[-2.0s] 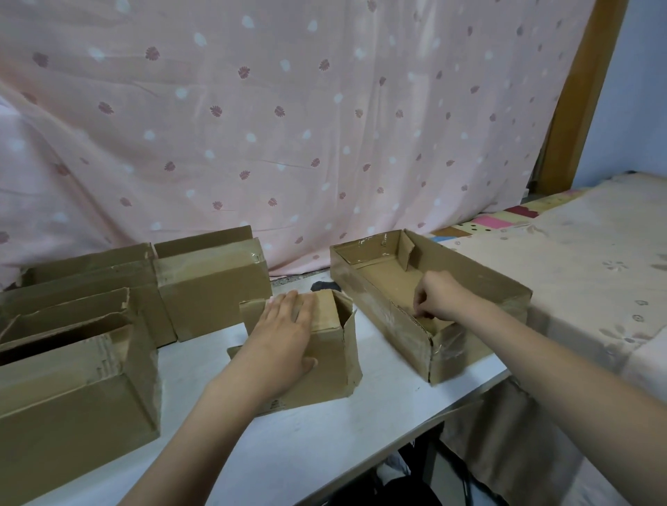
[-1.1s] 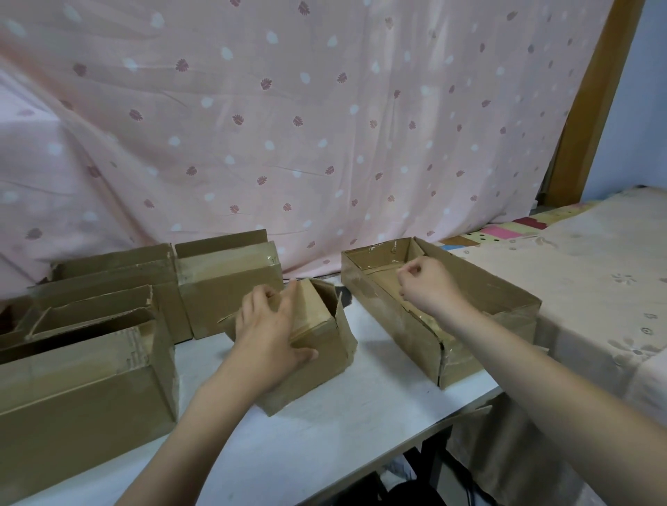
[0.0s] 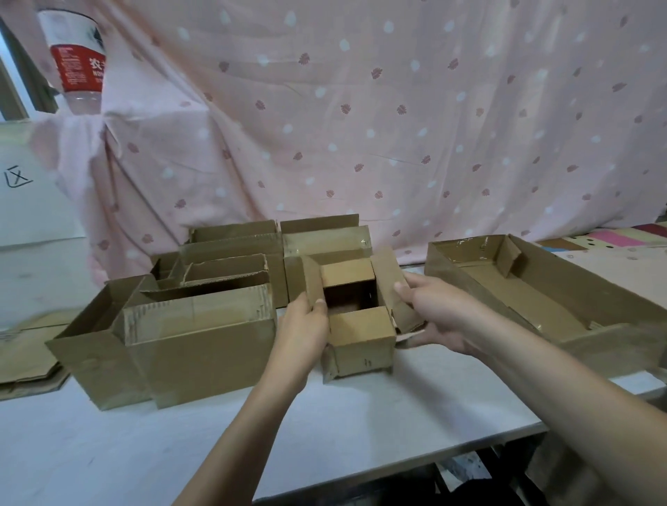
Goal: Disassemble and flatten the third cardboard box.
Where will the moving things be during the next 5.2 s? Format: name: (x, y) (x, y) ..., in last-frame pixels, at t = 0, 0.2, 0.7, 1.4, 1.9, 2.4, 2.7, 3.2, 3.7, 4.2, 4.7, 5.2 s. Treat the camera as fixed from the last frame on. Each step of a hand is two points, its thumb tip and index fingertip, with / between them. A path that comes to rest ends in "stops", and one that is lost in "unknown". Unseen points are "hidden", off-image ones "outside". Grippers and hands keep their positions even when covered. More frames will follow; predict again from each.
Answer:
small cardboard box: (354, 318) (356, 305) (366, 317) (373, 336) (371, 306) (377, 327) (376, 326) (368, 321) (382, 334) (385, 373) (376, 370) (361, 356)
left hand: (320, 299)/(329, 294) (336, 325)/(290, 267) (344, 314)/(321, 302) (293, 289)/(322, 309) (307, 304)/(320, 305) (342, 327)/(330, 308) (359, 298)/(325, 303) (301, 292)/(315, 313) (336, 310)/(347, 312) (356, 367)/(360, 352) (350, 368)/(356, 353) (351, 352)/(349, 330)
right hand: (396, 286)/(375, 281) (399, 286)/(378, 285) (393, 280)/(376, 270) (408, 302)/(386, 306) (420, 315)/(405, 284) (428, 262)/(399, 290) (388, 319)/(403, 300) (437, 270)/(410, 289) (451, 278)/(432, 302) (426, 360)/(434, 347) (392, 346)/(414, 346) (375, 348)/(370, 339)

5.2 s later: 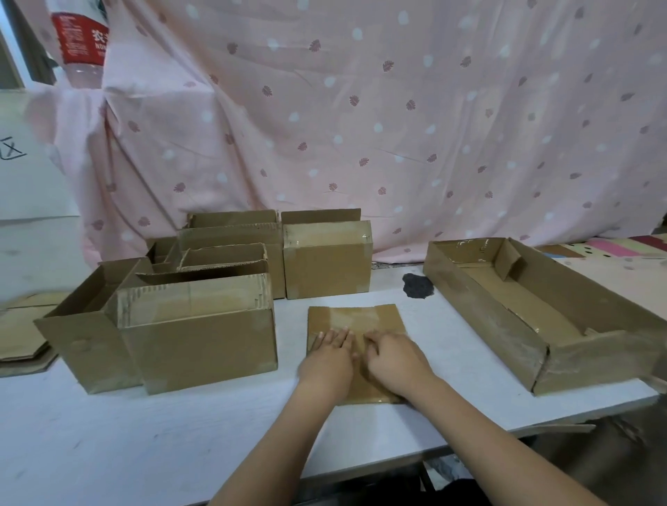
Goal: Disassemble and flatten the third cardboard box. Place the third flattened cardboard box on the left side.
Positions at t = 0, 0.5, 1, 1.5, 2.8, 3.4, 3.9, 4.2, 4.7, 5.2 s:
small cardboard box: (357, 352) (355, 349) (363, 380) (364, 365) outside (28, 322) (15, 327) (30, 326) (24, 323) (26, 316)
left hand: (347, 347)/(347, 325) (350, 346)/(341, 324) (350, 378)/(353, 354) (317, 392)/(307, 367) outside outside outside outside/(9, 312) outside outside
right hand: (372, 344)/(367, 335) (362, 343)/(367, 323) (393, 377)/(416, 348) (421, 369)/(424, 346) outside/(20, 258) (57, 319)/(91, 298) (39, 317)/(55, 292) (14, 326)/(53, 302) (18, 322)/(44, 298) outside

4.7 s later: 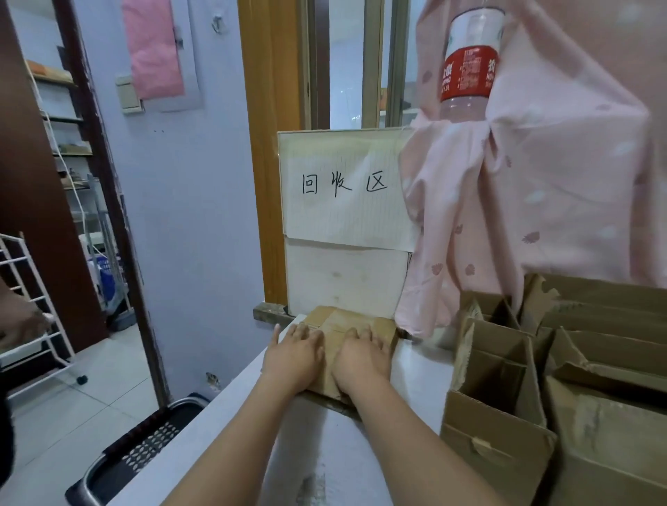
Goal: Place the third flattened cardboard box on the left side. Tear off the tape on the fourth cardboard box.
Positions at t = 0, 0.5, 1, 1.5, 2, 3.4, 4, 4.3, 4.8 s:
left hand: (318, 341)/(319, 330) (333, 312)/(321, 309) outside outside outside unknown
right hand: (342, 350)/(356, 328) (391, 309)/(397, 290) outside outside outside unknown

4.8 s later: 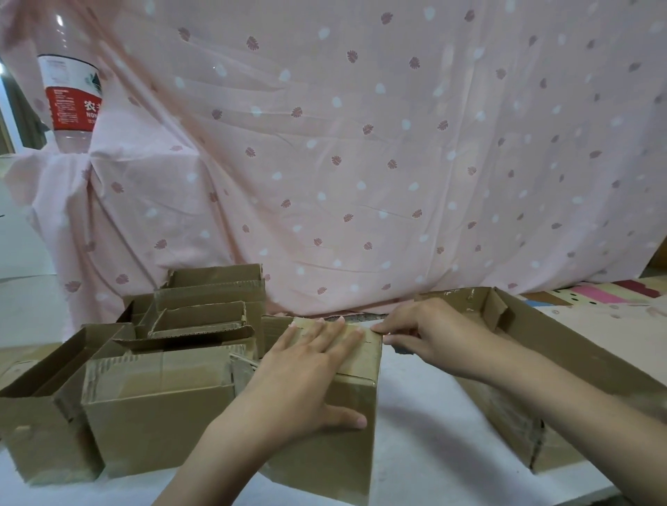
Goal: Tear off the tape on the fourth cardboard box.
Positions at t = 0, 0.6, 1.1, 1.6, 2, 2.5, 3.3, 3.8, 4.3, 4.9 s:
right hand: (382, 336)/(369, 331) (379, 334)/(384, 336) (371, 336)/(369, 334) (378, 333)/(380, 342) (376, 341)/(374, 341) (391, 338)/(391, 342) (380, 352)/(356, 335) (367, 376)/(372, 373) (368, 392)/(378, 384) (389, 392)/(393, 399)

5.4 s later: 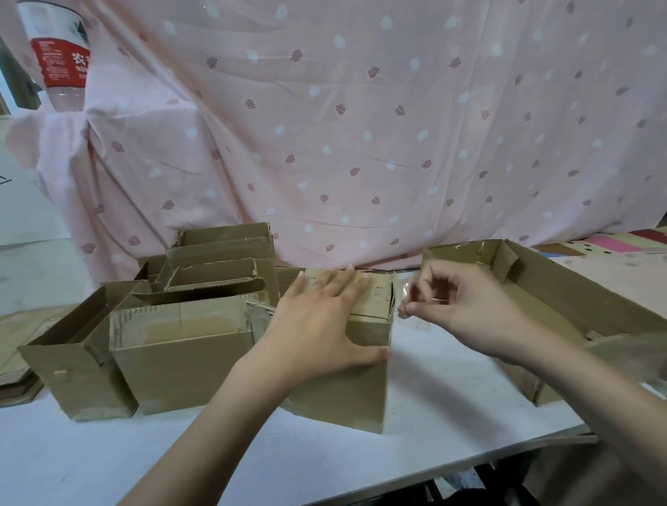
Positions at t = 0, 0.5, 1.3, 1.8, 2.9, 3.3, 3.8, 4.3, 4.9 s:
taped cardboard box: (333, 351) (337, 351) (339, 350) (339, 350) (337, 353) (339, 350) (339, 350) (343, 350) (346, 356)
strip of clear tape: (403, 300) (406, 300) (408, 309) (405, 304) (404, 310) (409, 325) (399, 333) (416, 299) (430, 308)
left hand: (391, 347)/(369, 266) (397, 326)/(365, 276) (395, 329)/(372, 274) (381, 366)/(375, 266) (385, 363)/(374, 267) (385, 354)/(371, 265) (385, 362)/(373, 266) (406, 336)/(375, 268) (397, 346)/(381, 287)
right hand: (409, 307)/(437, 301) (414, 302)/(404, 303) (424, 305)/(417, 309) (441, 322)/(410, 323) (435, 322)/(383, 325) (374, 349)/(393, 339) (386, 341)/(394, 344) (424, 306)/(439, 323) (452, 280)/(440, 254)

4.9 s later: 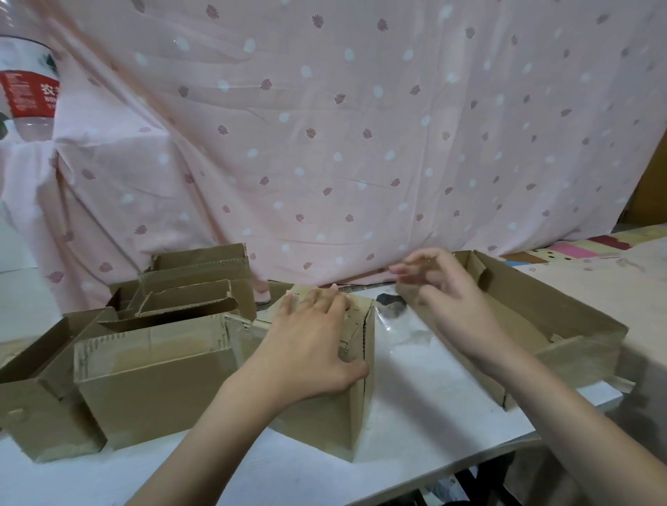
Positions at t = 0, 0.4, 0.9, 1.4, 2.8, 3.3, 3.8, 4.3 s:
taped cardboard box: (318, 373) (317, 372) (316, 372) (312, 372) (350, 360) (342, 372) (349, 380) (342, 372)
strip of clear tape: (396, 321) (390, 323) (390, 319) (419, 311) (385, 293) (359, 296) (373, 297) (376, 314)
left hand: (366, 360)/(350, 303) (365, 356)/(348, 291) (364, 352)/(344, 282) (361, 365)/(379, 297) (333, 360)/(311, 297) (335, 379)/(328, 307) (350, 397)/(340, 316) (343, 389)/(339, 310)
right hand: (416, 293)/(402, 269) (368, 308)/(366, 302) (379, 291)/(384, 309) (428, 299)/(414, 311) (410, 275)/(378, 285) (371, 284)/(361, 289) (383, 297)/(359, 296) (375, 326)/(376, 311)

